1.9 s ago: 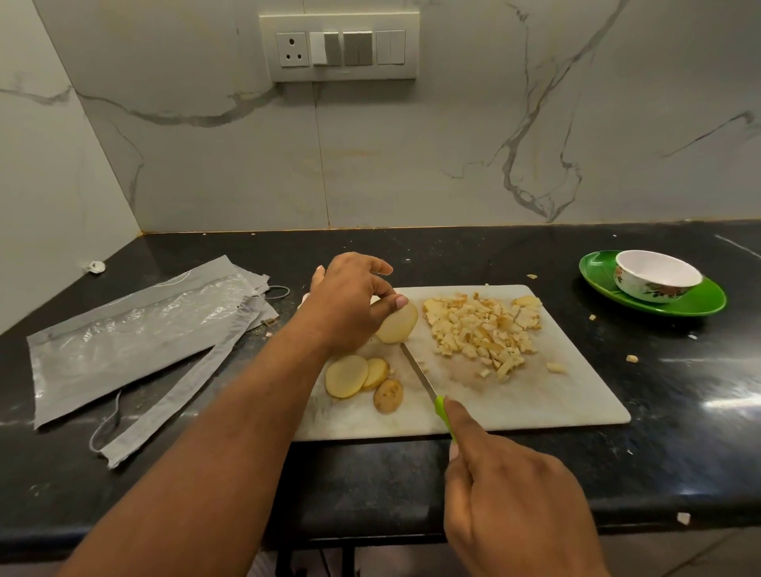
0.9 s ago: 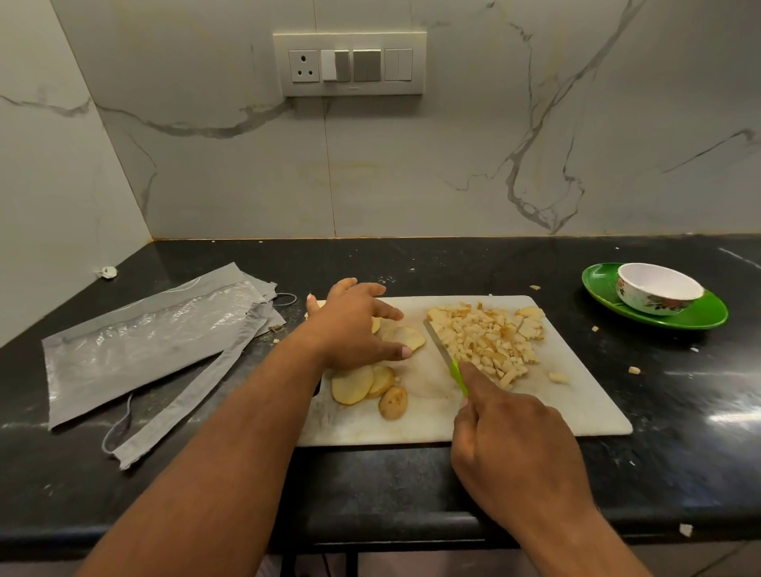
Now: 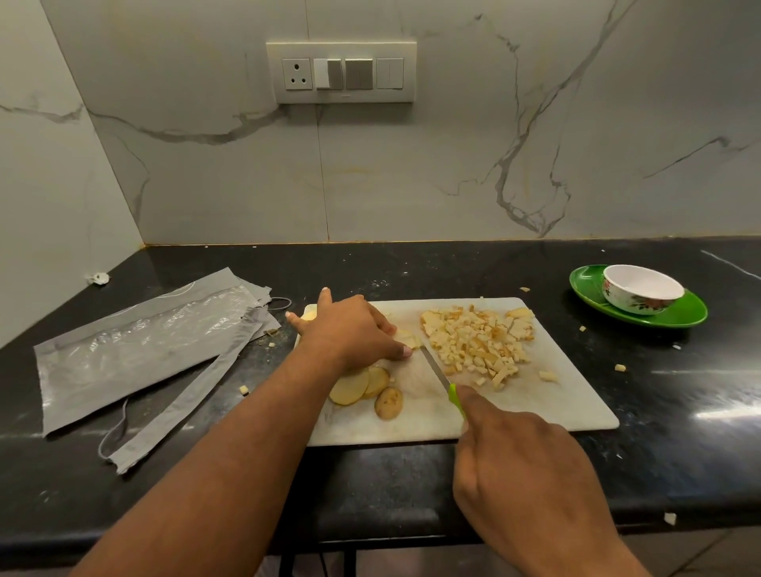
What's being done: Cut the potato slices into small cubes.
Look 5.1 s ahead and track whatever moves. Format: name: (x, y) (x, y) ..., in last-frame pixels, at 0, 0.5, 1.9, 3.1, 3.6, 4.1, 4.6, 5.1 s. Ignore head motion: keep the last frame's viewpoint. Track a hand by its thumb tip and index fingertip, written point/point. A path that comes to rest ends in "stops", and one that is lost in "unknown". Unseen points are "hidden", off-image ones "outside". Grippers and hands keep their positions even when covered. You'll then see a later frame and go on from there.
green-handled knife: (451, 388) (437, 386) (419, 372) (413, 353) (428, 400) (403, 372) (408, 356) (407, 375)
left hand: (412, 351)/(394, 334) (411, 352)/(393, 337) (404, 348)/(393, 333) (396, 348)/(385, 337) (399, 348)/(385, 336) (402, 352)/(391, 343) (390, 348)/(381, 341) (397, 350)/(384, 346)
right hand: (459, 407)/(453, 347) (446, 407)/(440, 349) (431, 389)/(420, 360) (421, 368)/(414, 346) (438, 421)/(430, 355) (409, 392)/(401, 360) (413, 372)/(410, 352) (414, 389)/(404, 350)

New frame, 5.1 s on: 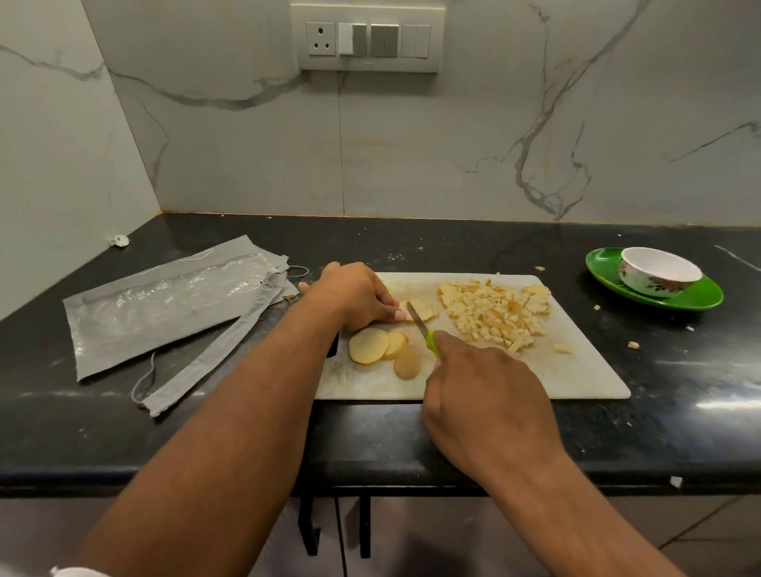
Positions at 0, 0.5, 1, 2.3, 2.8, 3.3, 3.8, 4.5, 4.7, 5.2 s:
green-handled knife: (429, 337) (419, 320) (441, 340) (475, 308) (484, 309) (483, 309) (483, 313) (480, 312) stops
left hand: (416, 318)/(403, 313) (404, 313)/(394, 310) (403, 317)/(401, 315) (441, 296)/(412, 276) (445, 297)/(435, 291) (447, 302)/(427, 303) (435, 314)/(447, 315) (442, 318)/(418, 292) (442, 319)/(426, 294) (430, 325)/(428, 292)
right hand: (436, 349)/(426, 314) (420, 336)/(417, 317) (450, 353)/(439, 315) (482, 332)/(485, 294) (495, 333)/(494, 298) (497, 333)/(495, 300) (496, 332)/(493, 301) (492, 335)/(490, 302) (492, 335)/(488, 302) (487, 337)/(483, 300)

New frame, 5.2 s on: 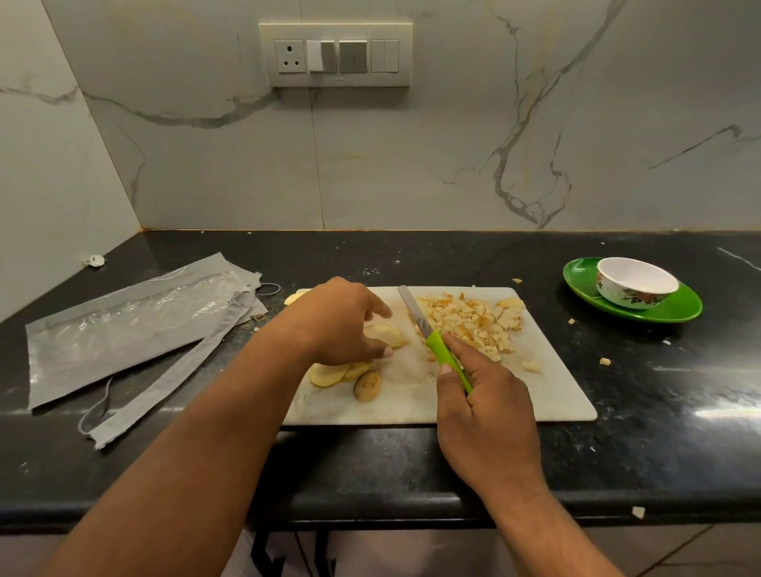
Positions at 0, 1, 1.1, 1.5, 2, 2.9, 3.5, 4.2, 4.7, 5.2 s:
green-handled knife: (432, 337) (412, 368) (419, 384) (414, 349) (422, 393) (406, 351) (420, 390) (402, 353) (405, 348) (398, 354)
left hand: (393, 345)/(394, 310) (387, 335)/(388, 335) (388, 335)/(389, 335) (383, 339)/(384, 337) (385, 337)/(383, 333) (382, 340)/(378, 335) (378, 333)/(381, 329) (382, 337)/(382, 317) (385, 327)/(391, 328) (379, 339)/(383, 333)
right hand: (443, 360)/(441, 320) (422, 394)/(422, 337) (425, 413)/(428, 348) (421, 368)/(420, 315) (426, 416)/(427, 347) (412, 369)/(410, 321) (430, 408)/(428, 346) (406, 375)/(407, 324) (409, 368)/(410, 323) (403, 376)/(404, 327)

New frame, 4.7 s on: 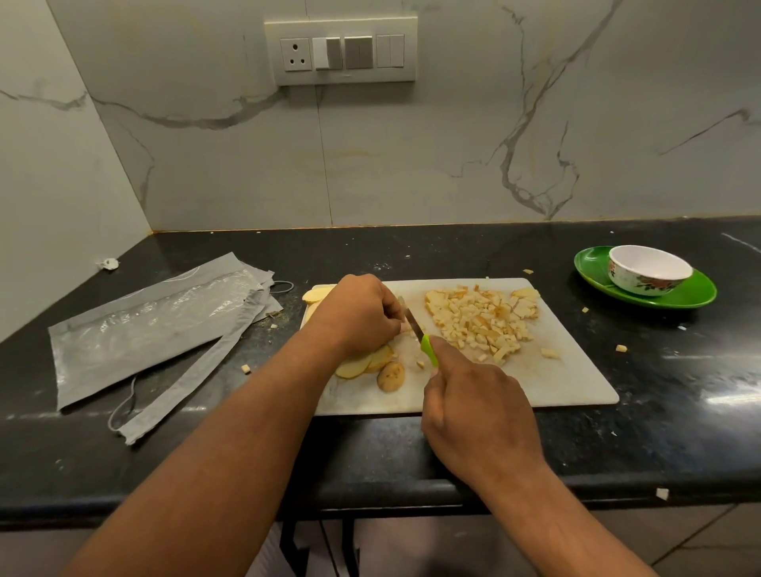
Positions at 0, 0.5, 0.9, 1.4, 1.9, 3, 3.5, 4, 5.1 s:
green-handled knife: (424, 339) (418, 345) (432, 370) (414, 343) (423, 370) (431, 347) (428, 349) (447, 345) (471, 372)
round potato slice: (352, 364) (352, 364) (352, 364) (352, 364) (352, 364) (352, 364) (351, 357) (386, 302) (395, 327)
left hand: (401, 320)/(407, 320) (395, 332)/(399, 326) (401, 329)/(402, 325) (393, 327)/(400, 308) (396, 327)/(397, 312) (393, 337)/(396, 318) (359, 371)/(380, 326) (393, 297)/(386, 292) (406, 345)/(405, 307)
right hand: (429, 359)/(428, 314) (424, 366)/(422, 318) (442, 396)/(436, 338) (421, 361)/(419, 313) (429, 396)/(429, 337) (436, 364)/(438, 319) (434, 369)/(438, 318) (454, 374)/(454, 320) (479, 400)/(479, 338)

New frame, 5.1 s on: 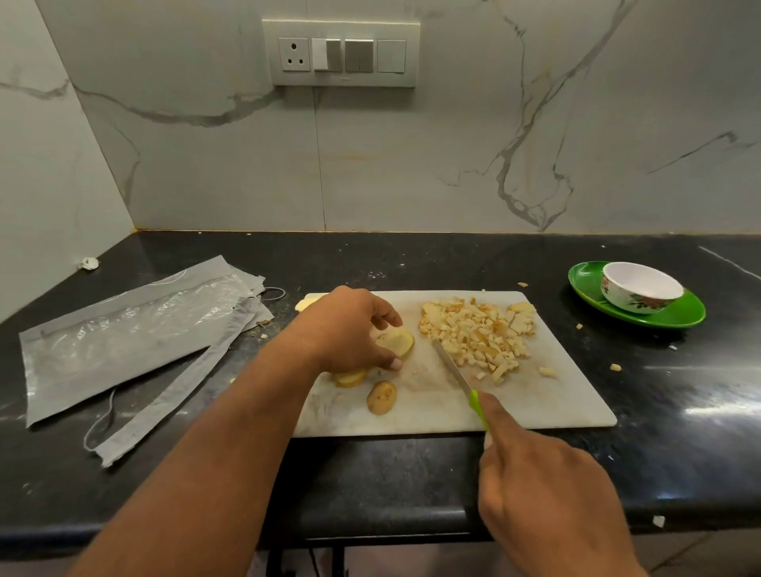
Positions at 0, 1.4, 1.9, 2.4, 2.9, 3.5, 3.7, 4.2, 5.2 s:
green-handled knife: (471, 394) (439, 386) (420, 362) (424, 356) (435, 394) (429, 397) (425, 371) (428, 398) (466, 356)
round potato slice: (392, 343) (410, 343) (407, 346) (401, 340) (403, 340) (401, 339) (400, 341) (402, 340) (414, 334)
left hand: (402, 360)/(401, 320) (410, 337)/(403, 330) (405, 340)/(397, 340) (403, 341)/(394, 339) (386, 340)/(394, 336) (391, 341)/(391, 336) (390, 340)/(387, 335) (391, 340)/(387, 335) (431, 335)/(406, 307)
right hand: (479, 424)/(479, 358) (444, 415)/(442, 350) (427, 388)/(426, 334) (430, 378)/(429, 323) (438, 418)/(436, 350) (433, 419)/(430, 353) (433, 388)/(429, 332) (432, 412)/(429, 349) (474, 385)/(474, 336)

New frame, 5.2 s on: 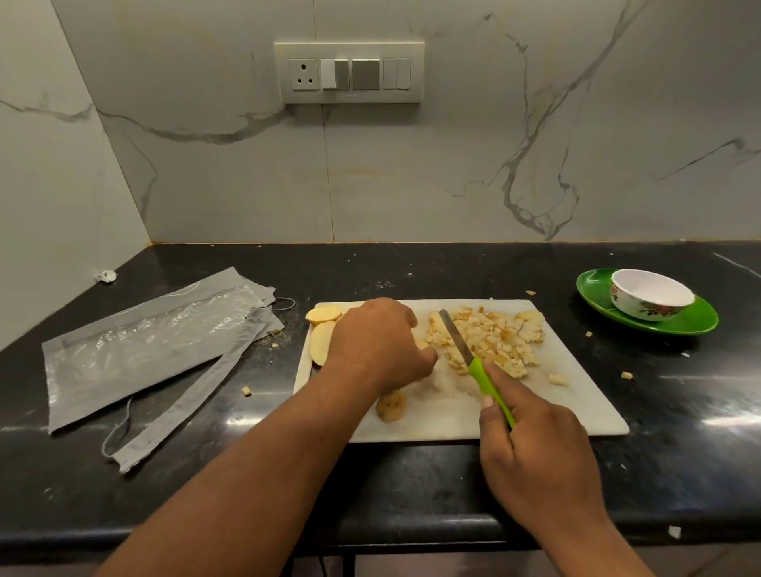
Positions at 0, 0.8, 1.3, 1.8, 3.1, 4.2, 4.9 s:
green-handled knife: (473, 363) (466, 374) (458, 379) (462, 377) (461, 380) stops
round potato slice: (422, 341) (415, 362) (415, 366) (418, 364) (417, 353) stops
left hand: (439, 343)/(413, 315) (418, 351)/(430, 322) (401, 347)/(408, 333) (440, 379)/(436, 343) (438, 357)/(428, 335) (436, 365)/(429, 342) (429, 351)/(416, 342)
right hand: (482, 392)/(482, 343) (476, 393)/(472, 347) (472, 399)/(468, 346) (472, 393)/(471, 342) (470, 396)/(468, 346) (462, 405)/(456, 350) (460, 409)/(455, 357)

